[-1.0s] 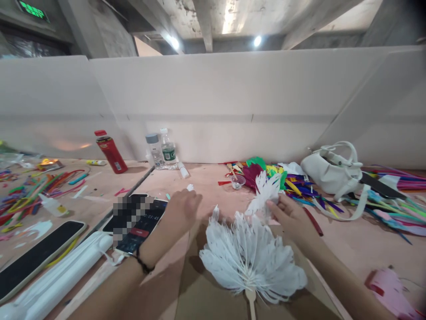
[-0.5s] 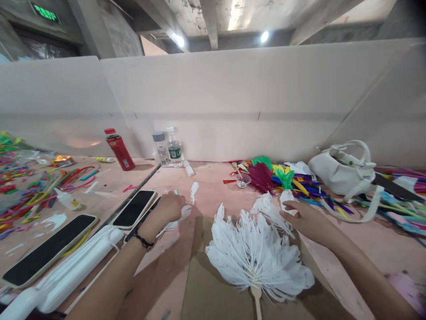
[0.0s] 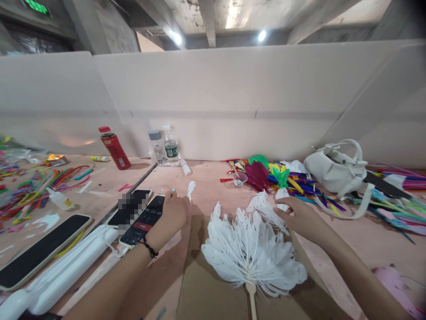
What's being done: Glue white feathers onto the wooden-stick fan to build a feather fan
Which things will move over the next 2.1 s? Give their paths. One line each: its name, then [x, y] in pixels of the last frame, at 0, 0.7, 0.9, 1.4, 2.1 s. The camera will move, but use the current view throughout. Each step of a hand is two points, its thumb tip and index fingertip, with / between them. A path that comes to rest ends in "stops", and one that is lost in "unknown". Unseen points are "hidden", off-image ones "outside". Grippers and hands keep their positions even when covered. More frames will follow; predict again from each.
single white feather: [185, 211] [196, 207] [197, 209] [209, 207] [233, 203]
single white feather: [177, 222] [191, 218] [194, 215] stops
left hand: [192, 204]/[188, 207] [195, 192]/[194, 195] [198, 196]/[199, 190] unknown
right hand: [275, 207]/[274, 203] [294, 199]/[290, 197] [284, 208]/[282, 207] [280, 203]/[278, 204] [234, 239]/[239, 248]

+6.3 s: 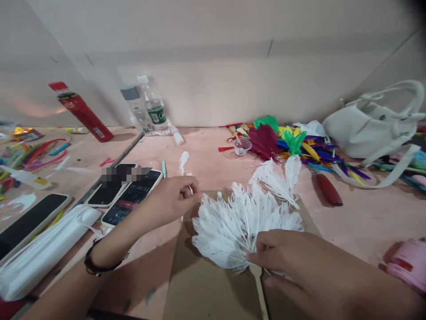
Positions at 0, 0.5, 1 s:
left hand: [203, 197]/[196, 201] [202, 205]/[197, 212] [226, 253]/[227, 263]
right hand: [268, 276]/[252, 271] [282, 294]/[248, 260] [296, 311]/[246, 256]

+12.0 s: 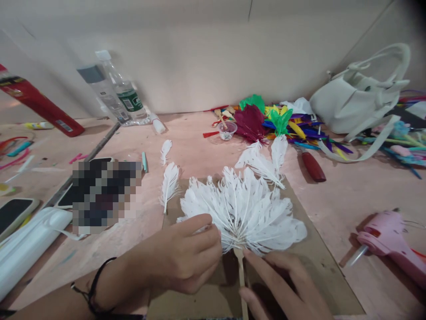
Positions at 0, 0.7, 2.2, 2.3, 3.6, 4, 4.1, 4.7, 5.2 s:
white feather fan with wooden handle: [240, 218] [240, 218] [240, 218] [240, 218] [240, 218] [240, 218] [240, 218] [239, 220] [263, 203]
left hand: [219, 255]/[214, 255] [221, 260]/[212, 261] [222, 260]/[232, 243] [220, 260]/[231, 245] [222, 257]/[225, 253] unknown
right hand: [250, 280]/[245, 255] [240, 275]/[236, 242] [240, 271]/[234, 241] [240, 268]/[234, 241] [241, 263]/[233, 246] [242, 259]/[233, 243] [241, 262]/[233, 244] [236, 274]/[235, 242] [257, 288]/[276, 279]

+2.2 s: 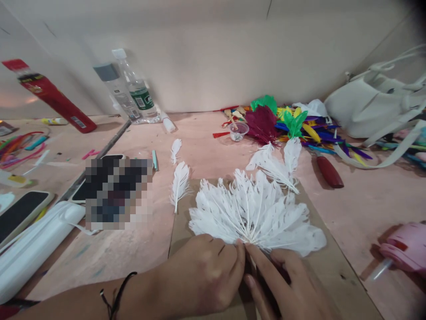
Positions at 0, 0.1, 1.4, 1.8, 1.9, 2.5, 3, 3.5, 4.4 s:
white feather fan with wooden handle: [252, 216] [252, 216] [252, 216] [252, 216] [252, 216] [255, 221] [281, 203] [247, 207] [267, 227]
left hand: [236, 263]/[245, 246] [234, 263]/[244, 248] [236, 260]/[237, 255] unknown
right hand: [253, 275]/[246, 244] [254, 273]/[247, 244] [256, 267]/[246, 249] [256, 263]/[245, 246] [255, 266]/[245, 247] [251, 278]/[249, 245] [278, 295]/[297, 288] outside/[287, 285] outside/[269, 282]

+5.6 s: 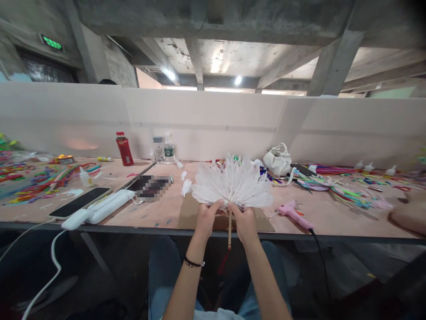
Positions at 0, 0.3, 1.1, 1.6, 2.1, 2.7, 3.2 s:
left hand: [225, 200]/[223, 199] [222, 201]/[221, 198] [226, 200]/[226, 201] [223, 199]/[222, 198] [230, 206]/[229, 205] [227, 203]/[227, 207] [226, 199]/[226, 203]
right hand: [228, 201]/[228, 204] [228, 204]/[230, 210] [234, 202]/[234, 212] [233, 202]/[231, 214] [232, 203]/[233, 216] [229, 201]/[228, 212] [230, 199]/[227, 209]

